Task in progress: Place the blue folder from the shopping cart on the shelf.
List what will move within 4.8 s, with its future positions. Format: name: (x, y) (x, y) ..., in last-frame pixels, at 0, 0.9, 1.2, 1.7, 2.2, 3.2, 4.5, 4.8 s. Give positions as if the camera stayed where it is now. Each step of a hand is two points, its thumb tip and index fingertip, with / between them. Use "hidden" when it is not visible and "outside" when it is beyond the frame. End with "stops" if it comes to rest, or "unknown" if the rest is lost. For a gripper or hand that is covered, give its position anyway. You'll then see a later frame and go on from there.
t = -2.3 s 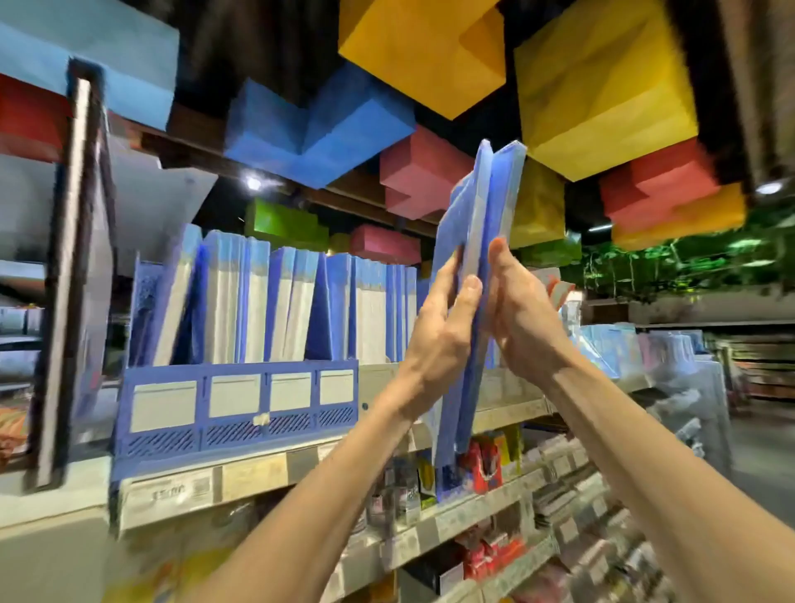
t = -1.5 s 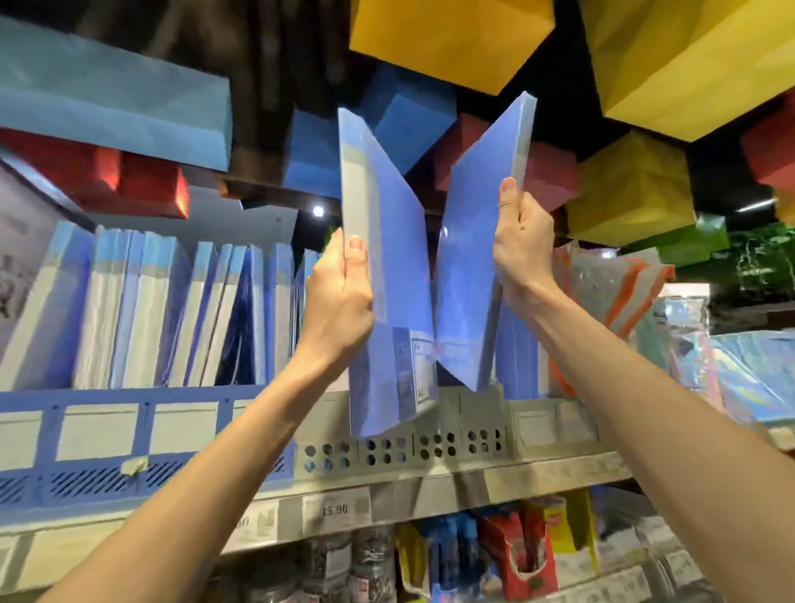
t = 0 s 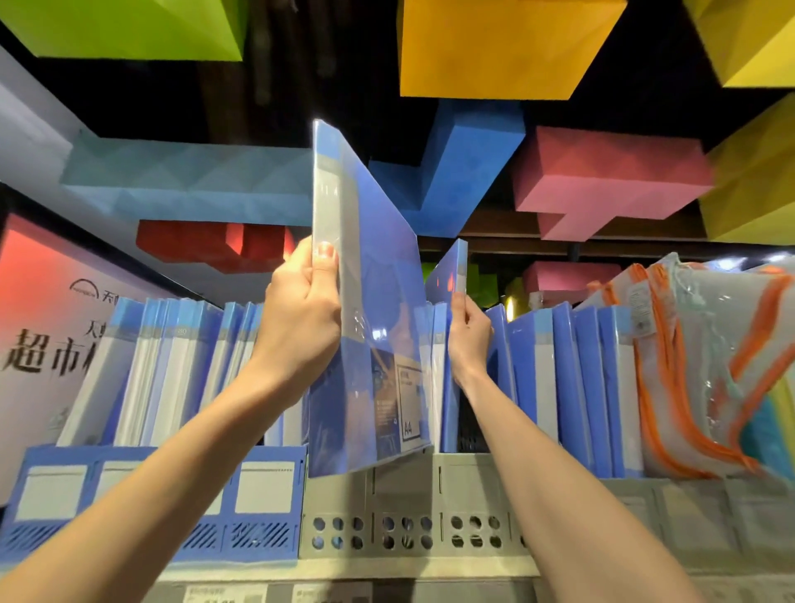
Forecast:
blue plastic folder: (450, 317) (443, 374) (474, 396) hidden hidden hidden hidden hidden
blue plastic folder: (370, 305) (358, 295) (386, 280) (560, 235) (605, 266) (518, 326) (503, 350) (501, 367)
left hand: (325, 237)/(356, 257) (317, 239)/(349, 254) (343, 218)/(372, 250) (583, 197)/(576, 181) (592, 228)/(604, 217) (500, 388)/(489, 333) stops
right hand: (458, 293)/(442, 317) (441, 360)/(444, 354) (438, 303)/(436, 295) (586, 245)/(554, 241) (612, 300)/(587, 273) (524, 327)/(520, 315) (510, 335)/(505, 343) (501, 387)/(498, 380)

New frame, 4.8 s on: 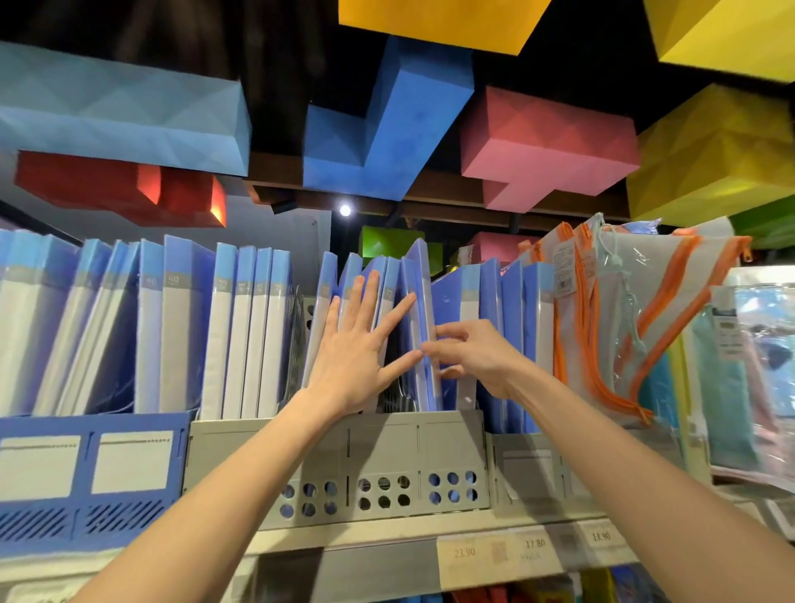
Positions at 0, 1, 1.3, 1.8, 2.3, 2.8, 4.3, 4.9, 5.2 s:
left hand: (420, 348)/(408, 288) (353, 341)/(355, 307) (203, 360)/(218, 353) outside unknown
right hand: (420, 345)/(418, 337) (418, 346)/(419, 341) (292, 360)/(286, 365) outside unknown

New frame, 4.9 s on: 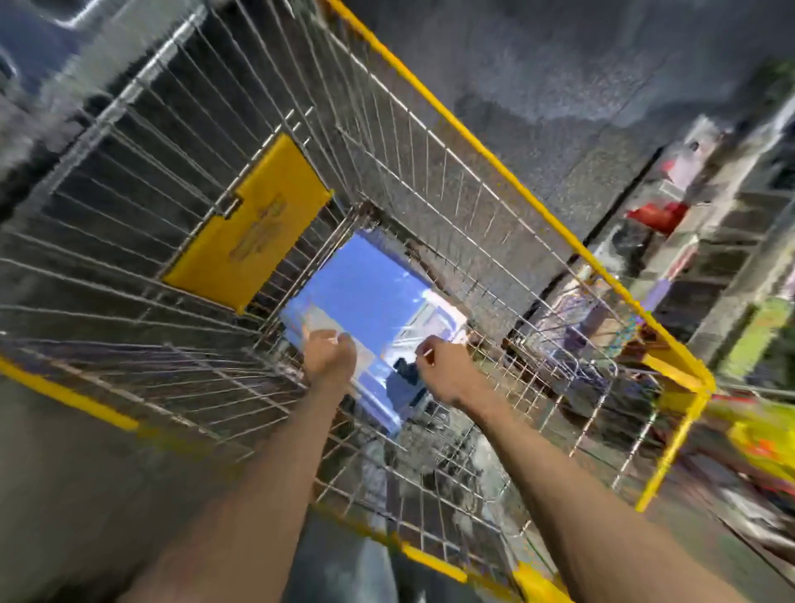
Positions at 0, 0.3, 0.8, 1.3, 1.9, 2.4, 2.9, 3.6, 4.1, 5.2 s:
blue plastic folder: (373, 321) (373, 321) (379, 320) (389, 316) (403, 302) (411, 293) (411, 298) (412, 303) (421, 325) hidden
blue plastic folder: hidden hidden hidden (300, 324) (300, 324) (362, 346) (358, 348) (366, 329) (383, 343) hidden
left hand: (341, 333)/(336, 340) (341, 337)/(312, 341) (335, 333)/(321, 348) (338, 318)/(325, 327) (344, 291)/(358, 310) (330, 313)/(309, 320) (306, 309)/(288, 320) (332, 268)/(336, 283) (383, 276)/(382, 288) unknown
right hand: (420, 353)/(419, 357) (411, 353)/(414, 352) (398, 361)/(403, 352) (406, 358)/(413, 348) (365, 342)/(376, 300) (380, 327)/(381, 297) (376, 330)/(379, 301) (370, 331)/(381, 305) (401, 307)/(403, 295) unknown

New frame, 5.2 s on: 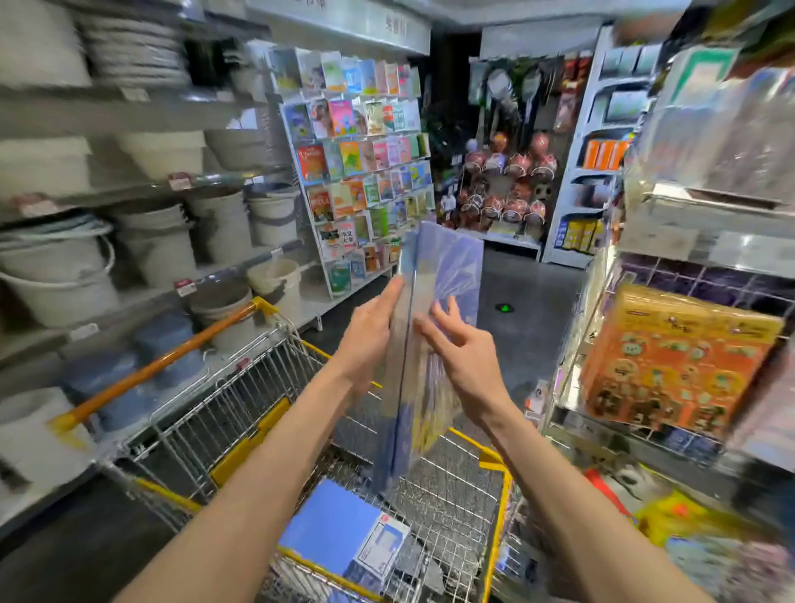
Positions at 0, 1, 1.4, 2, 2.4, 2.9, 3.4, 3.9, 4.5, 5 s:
blue plastic folder: (437, 342) (493, 246) (504, 237) (506, 114) (461, 67) (406, 60) (421, 78) (444, 80) (588, 21) outside
blue plastic folder: (400, 354) (445, 248) (453, 235) (423, 101) (367, 70) (361, 50) (381, 65) (406, 68) (500, 24) outside
left hand: (402, 280)/(428, 299) (444, 155)/(489, 161) (459, 136)/(501, 143) outside outside outside outside outside outside outside
right hand: (414, 323)/(427, 305) (464, 220)/(491, 164) (477, 200)/(504, 136) (489, 58)/(516, 7) outside (386, 23)/outside (390, 25)/outside (405, 38)/outside outside outside

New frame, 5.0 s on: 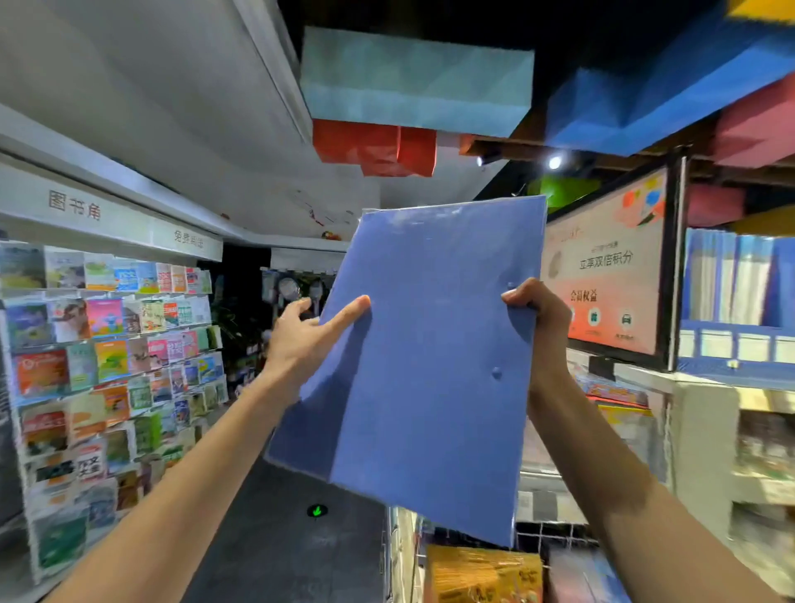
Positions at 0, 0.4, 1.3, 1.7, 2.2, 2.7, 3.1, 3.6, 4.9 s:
blue plastic folder: (426, 344) (460, 299) outside outside outside outside outside outside outside
blue plastic folder: (422, 361) (573, 346) outside outside outside outside outside outside outside
left hand: (369, 300)/(328, 307) (499, 294)/(474, 320) outside outside outside outside outside outside outside
right hand: (496, 301)/(509, 302) (676, 286)/(647, 292) outside outside outside outside outside outside outside

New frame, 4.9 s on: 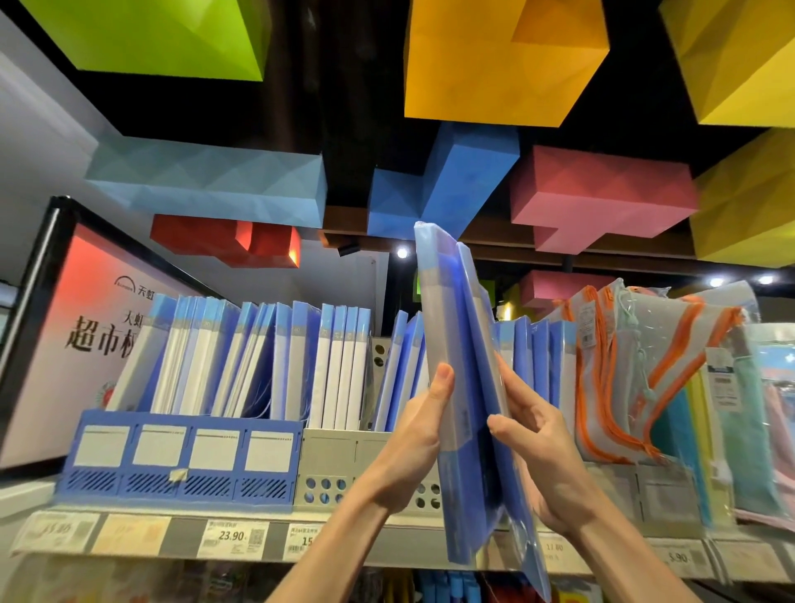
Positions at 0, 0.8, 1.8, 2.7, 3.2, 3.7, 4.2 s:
blue plastic folder: (503, 404) (568, 349) (552, 326) (544, 284) (518, 308) (483, 319) (472, 335)
blue plastic folder: (457, 385) (422, 324) (433, 326) (429, 328) (427, 321) stops
left hand: (457, 364)/(483, 363) (404, 297)/(414, 345) (420, 300)/(433, 340) (417, 302)/(423, 348) (421, 297)/(425, 341) (426, 297)/(437, 328) (434, 302)/(439, 332)
right hand: (477, 425)/(480, 355) (577, 313)/(571, 315) (569, 303)/(560, 307) (573, 270)/(559, 270) (531, 301)/(523, 307) (494, 318)/(492, 323) (478, 338)/(486, 325)

